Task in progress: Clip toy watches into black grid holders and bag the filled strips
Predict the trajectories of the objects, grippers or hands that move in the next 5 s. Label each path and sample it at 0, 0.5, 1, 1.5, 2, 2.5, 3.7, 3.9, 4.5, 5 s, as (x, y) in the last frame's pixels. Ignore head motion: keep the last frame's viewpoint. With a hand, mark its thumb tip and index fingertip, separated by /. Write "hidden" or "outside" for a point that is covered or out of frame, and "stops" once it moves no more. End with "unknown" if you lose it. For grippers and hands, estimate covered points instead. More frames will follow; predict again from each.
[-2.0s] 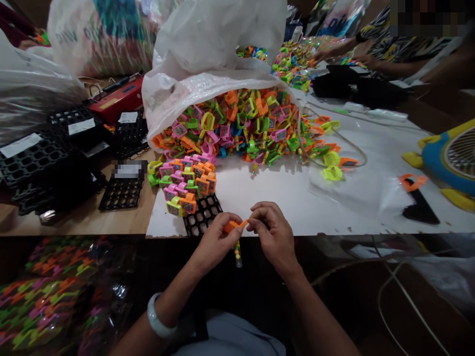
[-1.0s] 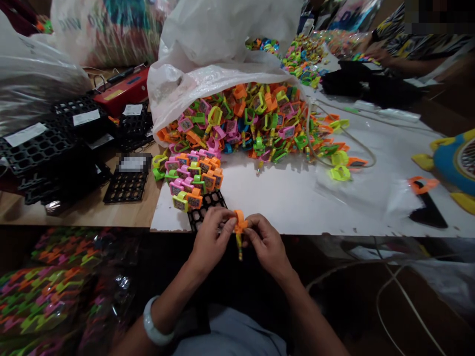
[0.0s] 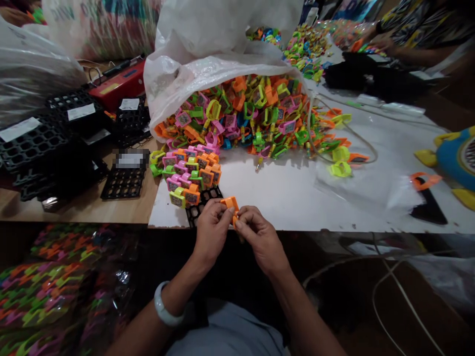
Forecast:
orange toy watch: (231, 207) (228, 206) (230, 210) (219, 213) (203, 195) (197, 186) (220, 158) (220, 158) (220, 158) hidden
yellow toy watch: (340, 155) (340, 155) (340, 155) (340, 155) (340, 155) (340, 155) (340, 155) (340, 153) (336, 150) (227, 180)
left hand: (233, 207)/(233, 217) (234, 210)/(240, 211) (236, 213)/(246, 214) (229, 216)/(236, 208) (201, 196)/(199, 175) (199, 189)/(200, 168) (215, 178)/(218, 158) (213, 178)/(217, 158) (211, 176)/(211, 156) (214, 173)/(216, 157)
right hand: (236, 222)/(241, 230) (236, 218)/(239, 222) (240, 216)/(243, 224) (237, 226)/(235, 226) (205, 202)/(209, 199) (204, 197)/(203, 198) (297, 172)/(295, 165) (338, 171)/(344, 164) (336, 163)/(342, 167) (213, 193)/(214, 192)

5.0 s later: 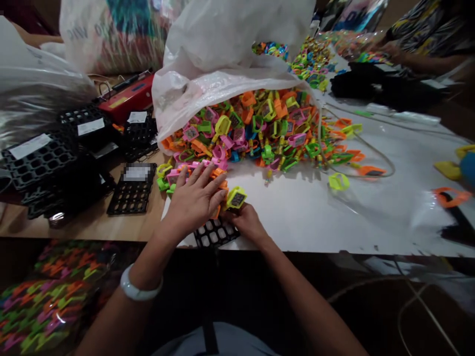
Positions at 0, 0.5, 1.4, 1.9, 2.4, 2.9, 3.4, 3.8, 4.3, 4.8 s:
yellow toy watch: (237, 199) (232, 206) (224, 212) hidden hidden hidden hidden hidden hidden hidden
green toy watch: hidden hidden (258, 164) (251, 176) (242, 191) (228, 205) (232, 191) stops
pink toy watch: hidden hidden hidden hidden (300, 150) (300, 150) (264, 181) (216, 224) (207, 225) (205, 226)
left hand: (224, 192)/(225, 174) (223, 192)/(226, 175) (228, 194)/(229, 179) (228, 193)/(228, 178) (227, 194)/(229, 177) (228, 194)/(228, 176) (226, 191)/(225, 175) (229, 182)/(228, 168) stops
right hand: (222, 211)/(222, 209) (225, 216)/(223, 213) (256, 171)/(255, 156) unknown

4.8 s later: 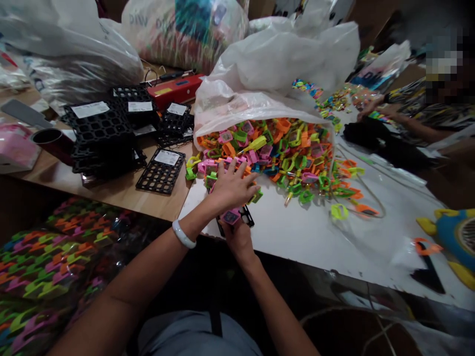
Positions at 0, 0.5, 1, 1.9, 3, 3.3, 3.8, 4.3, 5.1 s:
pink toy watch: (231, 217) (233, 216) (241, 214) stops
green toy watch: hidden (306, 190) (304, 196) (255, 211) hidden hidden hidden hidden hidden
green toy watch: (305, 198) (305, 198) (305, 198) (305, 198) (273, 193) (279, 197) (251, 214) hidden hidden
left hand: (260, 185)/(258, 173) (258, 188)/(257, 172) (257, 186)/(253, 171) (255, 195)/(257, 182) (258, 200)/(257, 182) (254, 197)/(257, 182) (253, 198)/(256, 183) (264, 200)/(261, 181) (261, 198)/(261, 181)
right hand: (222, 219)/(224, 213) (223, 220)/(222, 212) (284, 205)/(285, 210) (233, 217)/(231, 219) (283, 198)/(278, 192) (264, 206)/(263, 206) (240, 216)/(236, 212) (239, 217)/(233, 210) (280, 200)/(280, 201)

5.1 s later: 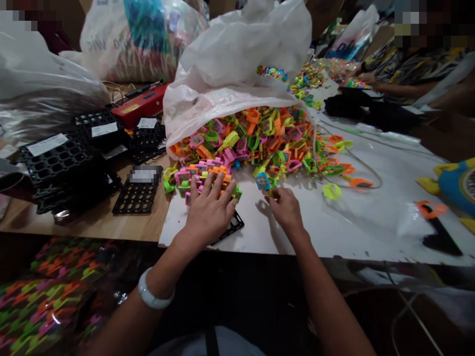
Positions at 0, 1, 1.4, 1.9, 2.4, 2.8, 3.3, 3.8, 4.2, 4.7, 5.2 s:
blue toy watch: (263, 182) (238, 213) stops
green toy watch: hidden hidden hidden (281, 170) (263, 197) (271, 215) (270, 220) (264, 235) (280, 221) (247, 204) (245, 204)
orange toy watch: hidden (263, 185) (258, 188) (252, 190) stops
left hand: (236, 201)/(235, 182) (239, 203)/(238, 183) (239, 203)/(237, 184) (242, 201)/(241, 184) (240, 200)/(240, 183) (271, 213)/(275, 195) (274, 221)/(273, 209) (263, 228)/(264, 225) (248, 210)/(248, 195) (241, 200)/(245, 189) (247, 209)/(252, 195)
right hand: (264, 196)/(265, 197) (230, 218)/(226, 215) (268, 191)/(264, 185) (278, 185)/(279, 187) (253, 214)/(252, 208) (273, 242)/(266, 240) (286, 236)/(276, 227) (279, 237)/(271, 230) (263, 230)/(262, 226) (239, 210)/(241, 205) (237, 215)/(235, 208)

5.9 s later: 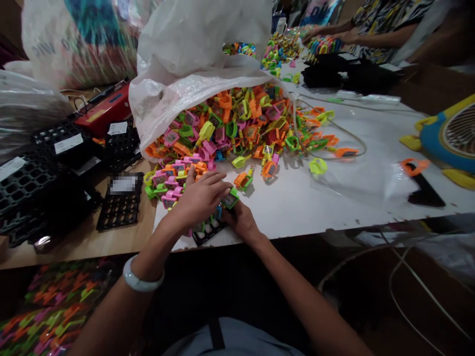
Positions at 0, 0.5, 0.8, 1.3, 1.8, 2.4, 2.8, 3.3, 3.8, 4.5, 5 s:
orange toy watch: (267, 170) (267, 170) (267, 170) (268, 167) (254, 173) (218, 225) (213, 236) (208, 232) (202, 235) stops
green toy watch: (247, 181) (247, 181) (247, 181) (247, 181) hidden hidden hidden hidden (232, 183) (220, 222) (215, 225)
pink toy watch: (275, 158) (275, 158) (275, 158) (275, 158) (275, 158) (275, 158) (275, 158) (275, 158) (275, 158) (275, 158) (258, 166)
left hand: (226, 189)/(233, 188) (222, 192)/(232, 180) (234, 205)/(240, 199) (230, 190)/(229, 188) (227, 202)/(233, 184) (226, 196)/(232, 181) (226, 195)/(231, 182) (229, 199)/(231, 183) (224, 196)/(229, 180) (225, 197)/(230, 181) (228, 201)/(229, 180)
right hand: (222, 209)/(221, 201) (224, 212)/(223, 206) (222, 210)/(218, 201) (261, 178)/(253, 175) (263, 165)/(256, 163) (202, 238)/(202, 236) (207, 236)/(203, 231) (208, 234)/(204, 224) (243, 182)/(237, 179) (217, 227)/(212, 221) (245, 179)/(241, 173)

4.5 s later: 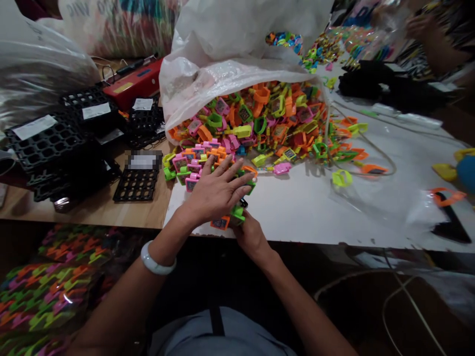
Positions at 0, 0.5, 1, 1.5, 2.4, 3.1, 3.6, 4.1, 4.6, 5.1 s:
pink toy watch: (282, 168) (286, 165) (271, 185) (247, 209) (246, 209) (243, 214) (243, 214) (243, 214) hidden hidden
yellow toy watch: hidden hidden hidden hidden (294, 173) (294, 173) (302, 186) (259, 199) (246, 206) (247, 207)
left hand: (249, 190)/(253, 176) (250, 195)/(253, 175) (251, 195)/(254, 174) (253, 197)/(253, 174) (244, 188)/(252, 174) (250, 200)/(254, 176) (249, 197)/(255, 176) (250, 196)/(255, 176) (257, 193)/(255, 174) (260, 189)/(264, 179)
right hand: (230, 219)/(224, 213) (263, 177)/(260, 171) (259, 202)/(258, 198) (237, 214)/(232, 211) (244, 213)/(241, 207) (259, 200)/(253, 196) (275, 191)/(280, 192) (241, 205)/(241, 203) (238, 205)/(234, 199) (276, 178)/(269, 169)

